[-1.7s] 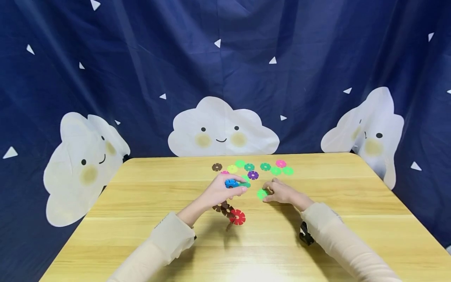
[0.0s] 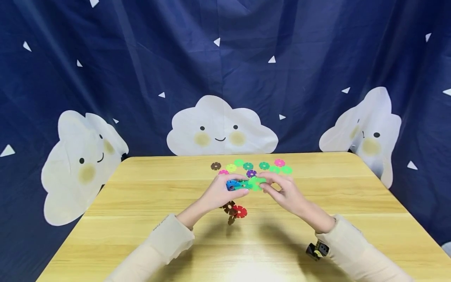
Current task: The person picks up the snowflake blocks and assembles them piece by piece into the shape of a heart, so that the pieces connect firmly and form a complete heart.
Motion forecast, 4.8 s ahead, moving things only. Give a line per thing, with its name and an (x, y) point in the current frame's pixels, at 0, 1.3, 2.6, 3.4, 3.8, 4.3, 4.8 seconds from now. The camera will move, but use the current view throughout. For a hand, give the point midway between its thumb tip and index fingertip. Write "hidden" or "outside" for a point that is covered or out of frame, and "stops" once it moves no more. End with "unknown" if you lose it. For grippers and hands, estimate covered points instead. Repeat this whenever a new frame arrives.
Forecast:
multicolored snowflake block assembly: (230, 202) (232, 199) (221, 196) (220, 198) stops
light green snowflake block: (256, 184) (252, 178) (238, 175) (239, 178) (240, 179) (241, 181) (247, 184)
light green snowflake block: hidden hidden (248, 189) (256, 194) (257, 174) (257, 174) (253, 177)
left hand: (248, 186) (250, 176) (234, 170) (236, 173) (238, 176) (240, 178) (247, 180)
right hand: (258, 182) (253, 178) (246, 191) (253, 196) (255, 174) (255, 176) (256, 181)

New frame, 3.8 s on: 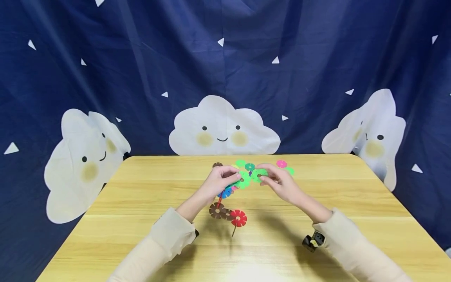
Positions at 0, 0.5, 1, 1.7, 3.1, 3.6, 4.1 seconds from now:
purple snowflake block: (252, 173) (252, 173) (252, 173) (252, 173) (253, 177) (253, 184) (253, 190)
left hand: (241, 177) (242, 178) (249, 181) (248, 181) (249, 175) stops
right hand: (257, 175) (258, 177) (258, 182) (263, 179) (249, 181) (251, 190) (254, 198)

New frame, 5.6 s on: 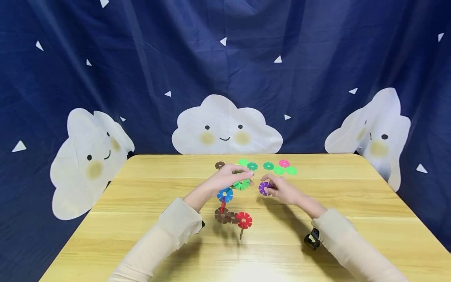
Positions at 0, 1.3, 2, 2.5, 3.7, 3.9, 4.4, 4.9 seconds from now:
purple snowflake block: (266, 188) (258, 179) (257, 173) (258, 172) (251, 170) (251, 170) (251, 173) (252, 175)
light green snowflake block: (279, 170) hidden hidden hidden (278, 170) (277, 179) (278, 183) (268, 170)
left hand: (253, 175) (253, 185) (252, 180) (249, 171) (248, 166) (248, 166) (248, 168) (250, 170)
right hand: (263, 187) (254, 177) (258, 171) (259, 171) (279, 174) (276, 176) (276, 185) (266, 168)

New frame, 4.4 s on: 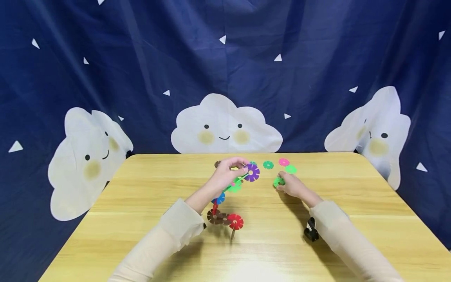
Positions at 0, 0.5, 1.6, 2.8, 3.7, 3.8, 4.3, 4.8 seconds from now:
multicolored snowflake block assembly: (218, 200) (219, 201) (219, 203) (247, 147) (253, 149) (253, 149) (256, 150) (258, 147)
light green snowflake block: (234, 186) (235, 187) (237, 192) (268, 150) (264, 165) stops
light green snowflake block: (242, 177) (244, 179) (247, 185) (280, 155) (268, 177) stops
purple snowflake block: (251, 172) (252, 175) (258, 181) (289, 158) (270, 185) (269, 186) (265, 191) (267, 190)
light green snowflake block: (278, 183) (268, 169) (266, 177) (302, 161) (273, 193) (272, 194) (267, 200) (268, 199)
left hand: (248, 168) (250, 170) (255, 177) (231, 170) (220, 157) (219, 156) (215, 147) (213, 142)
right hand: (276, 184) (267, 168) (265, 178) (300, 160) (272, 183) (270, 186) (264, 195) (266, 194)

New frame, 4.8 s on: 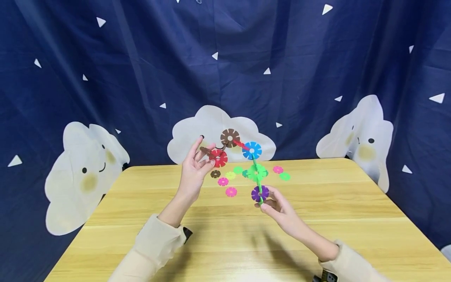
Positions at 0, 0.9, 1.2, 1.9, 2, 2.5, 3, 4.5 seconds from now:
multicolored snowflake block assembly: (250, 153) (252, 152) (252, 153) (254, 153) (254, 153) (254, 155) (249, 162) (208, 204)
light green snowflake block: (256, 172) (258, 172) (259, 172) (260, 172) (259, 172) (260, 175) (255, 181) (219, 218)
light green snowflake block: (259, 184) (260, 183) (261, 184) (262, 184) (261, 184) (264, 185) (258, 188) (225, 226)
purple snowflake block: (260, 193) (261, 194) (261, 195) (262, 195) (262, 195) (263, 195) (258, 198) (231, 232)
light green snowflake block: (261, 202) (263, 202) (263, 203) (264, 206) (263, 206) (266, 205) (261, 207) (239, 242)
left hand: (207, 149) (210, 150) (210, 151) (211, 150) (211, 150) (215, 158) (223, 162) (234, 173)
right hand: (259, 198) (260, 198) (260, 200) (262, 200) (262, 199) (263, 195) (262, 197) (234, 190)

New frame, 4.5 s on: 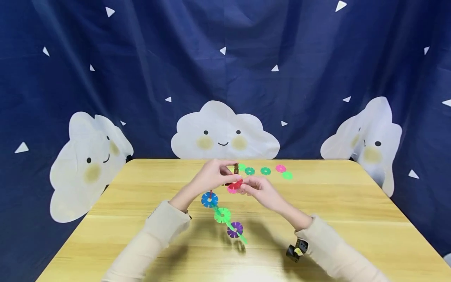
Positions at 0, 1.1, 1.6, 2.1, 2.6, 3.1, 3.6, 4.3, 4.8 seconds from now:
multicolored snowflake block assembly: (212, 201) (204, 201) (206, 199) (206, 197) (209, 197) (212, 195) (216, 193) (219, 196) (224, 195)
light green snowflake block: (223, 215) (213, 215) (217, 212) (216, 209) (219, 209) (216, 203) (226, 204) (231, 213) (237, 210)
light green snowflake block: (229, 223) (220, 223) (224, 220) (220, 217) (223, 217) (218, 211) (230, 212) (236, 223) (242, 218)
purple snowflake block: (235, 230) (225, 228) (229, 224) (226, 220) (228, 220) (221, 214) (234, 216) (242, 229) (249, 223)
light green snowflake block: (242, 239) (232, 237) (236, 232) (230, 228) (233, 228) (225, 222) (239, 224) (249, 238) (256, 232)
pink snowflake block: (232, 190) (239, 202) (242, 184) (243, 165) (244, 167) (240, 172) (244, 164) (246, 159) (247, 161)
left hand: (239, 170) (229, 175) (229, 174) (232, 178) (238, 183) (236, 187) (243, 182) (247, 178) (238, 154)
right hand: (238, 188) (239, 206) (242, 185) (243, 163) (242, 164) (240, 168) (241, 161) (245, 159) (248, 155)

